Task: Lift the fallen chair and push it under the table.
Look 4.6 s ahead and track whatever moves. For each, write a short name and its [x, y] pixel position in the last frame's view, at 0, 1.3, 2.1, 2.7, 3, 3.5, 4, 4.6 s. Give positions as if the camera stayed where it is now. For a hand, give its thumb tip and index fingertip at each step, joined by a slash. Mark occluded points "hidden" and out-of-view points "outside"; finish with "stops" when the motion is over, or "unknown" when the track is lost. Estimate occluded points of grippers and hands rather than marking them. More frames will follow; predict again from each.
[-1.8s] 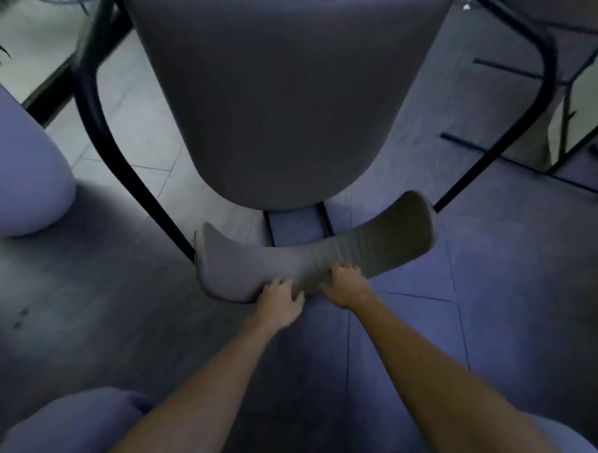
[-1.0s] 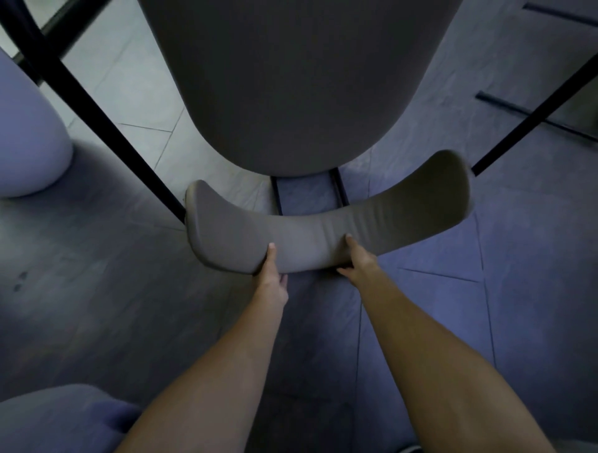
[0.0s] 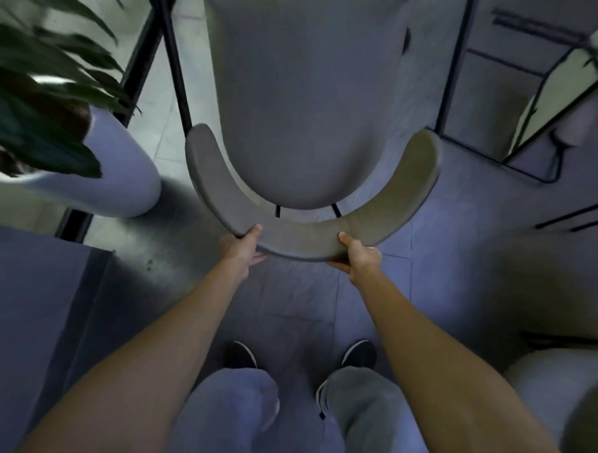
beige padded chair with black metal frame: [306, 145] [317, 25] outside outside outside outside outside outside
left hand: [261, 228]/[250, 232] [263, 31]/[260, 52] [303, 6]/[264, 8] outside outside outside outside outside
right hand: [337, 237]/[344, 245] [360, 66]/[366, 73] [372, 24]/[375, 33] outside outside outside outside outside

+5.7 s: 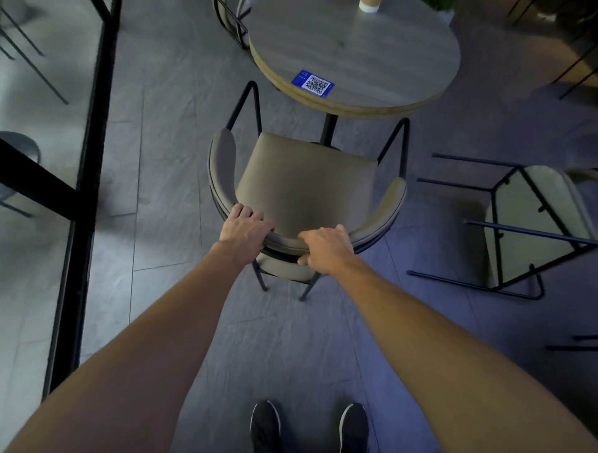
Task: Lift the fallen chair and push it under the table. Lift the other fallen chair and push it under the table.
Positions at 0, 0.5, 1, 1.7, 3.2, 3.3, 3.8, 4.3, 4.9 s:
beige padded chair with black metal frame: [306, 194] [304, 187] [263, 185] stops
beige padded chair with black metal frame: [534, 226] [534, 226] [534, 226] [534, 226] [526, 221] [524, 221] [528, 224] [522, 182] [511, 161]
left hand: [263, 240]/[271, 227] [310, 245]/[312, 226] outside outside outside outside outside outside outside
right hand: [299, 256]/[303, 243] [315, 246]/[326, 230] outside outside outside outside outside outside outside

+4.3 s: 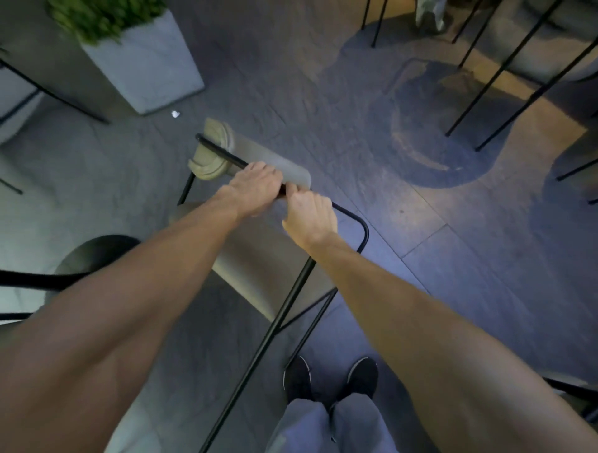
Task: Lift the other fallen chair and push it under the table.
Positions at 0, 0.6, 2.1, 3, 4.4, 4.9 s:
beige padded chair with black metal frame: [266, 248] [238, 231] [225, 324] [237, 360] [241, 352] [222, 313]
left hand: [273, 183]/[273, 178] [210, 196]/[202, 181] outside outside [58, 444]/[79, 404] outside/[75, 415]
right hand: [289, 214]/[292, 195] [242, 207]/[223, 178] outside outside outside/[78, 448] outside/[115, 434]

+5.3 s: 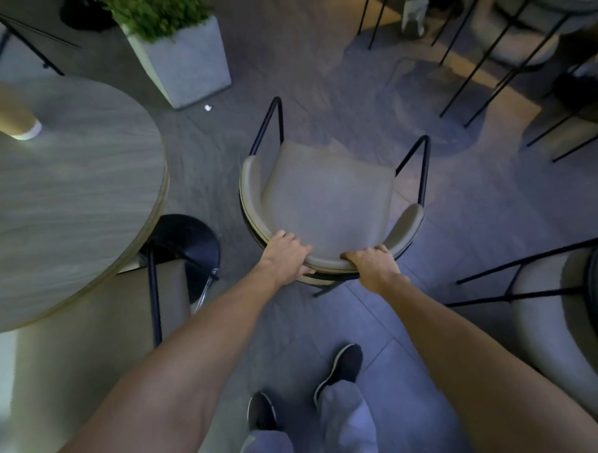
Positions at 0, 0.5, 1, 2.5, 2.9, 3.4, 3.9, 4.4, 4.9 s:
beige padded chair with black metal frame: [327, 205] [349, 181] [361, 162] [351, 129] [351, 127] [348, 133] [323, 174] [291, 185] [258, 178]
left hand: [314, 269]/[301, 253] [404, 217]/[386, 206] [450, 166]/[432, 160] [469, 83]/[453, 86] [471, 86]/[449, 89] [465, 92]/[448, 98] [445, 111]/[432, 120] [400, 115]/[390, 125] [351, 96]/[343, 105]
right hand: [363, 264]/[343, 254] [442, 194]/[421, 198] [471, 142]/[452, 149] [461, 69]/[453, 77] [471, 82]/[456, 83] [465, 74]/[455, 83] [435, 93]/[426, 103] [388, 91]/[383, 106] [335, 73]/[331, 90]

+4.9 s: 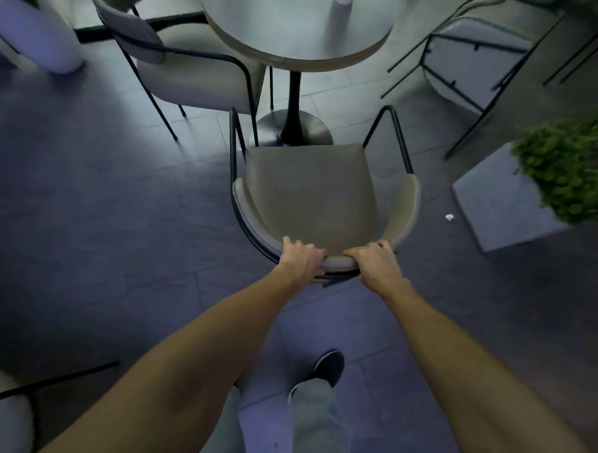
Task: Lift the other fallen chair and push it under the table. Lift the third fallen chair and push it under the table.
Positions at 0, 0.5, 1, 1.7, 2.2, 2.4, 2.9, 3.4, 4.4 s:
beige padded chair with black metal frame: [315, 201] [324, 174] [321, 158] [322, 154] [338, 172] stops
left hand: [321, 269]/[315, 258] [359, 221]/[350, 213] [358, 194]/[348, 187] [362, 192]/[352, 182] [384, 127]/[371, 122] [415, 64]/[403, 57] outside outside outside
right hand: [364, 264]/[344, 254] [395, 210]/[374, 206] [390, 183]/[372, 180] [389, 185]/[379, 175] [397, 130]/[392, 125] [432, 68]/[426, 63] outside outside outside

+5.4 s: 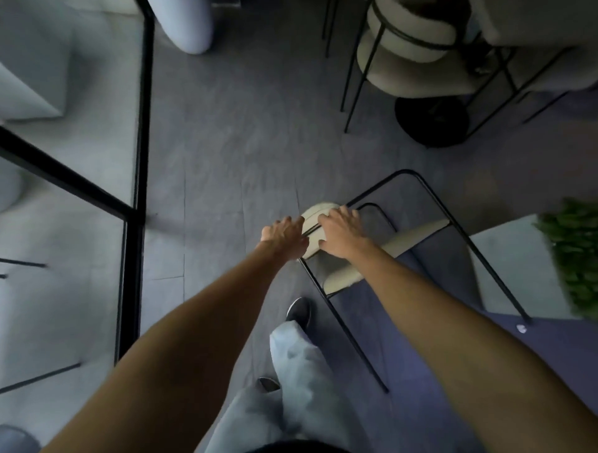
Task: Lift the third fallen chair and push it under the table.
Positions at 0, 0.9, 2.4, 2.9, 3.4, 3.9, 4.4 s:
beige padded chair with black metal frame: [378, 257] [378, 247] [378, 270] [385, 304] [394, 346] [393, 366] [389, 368]
left hand: [310, 237]/[301, 224] [308, 240]/[304, 215] [301, 256]/[323, 232] [305, 332]/[327, 319] [313, 367]/[330, 364] [317, 379]/[328, 381] [317, 352]/[331, 356]
right hand: [318, 241]/[323, 222] [310, 234]/[308, 212] [314, 256]/[331, 239] [331, 343]/[341, 339] [323, 395]/[333, 385] [326, 413]/[331, 408] [318, 416]/[324, 407]

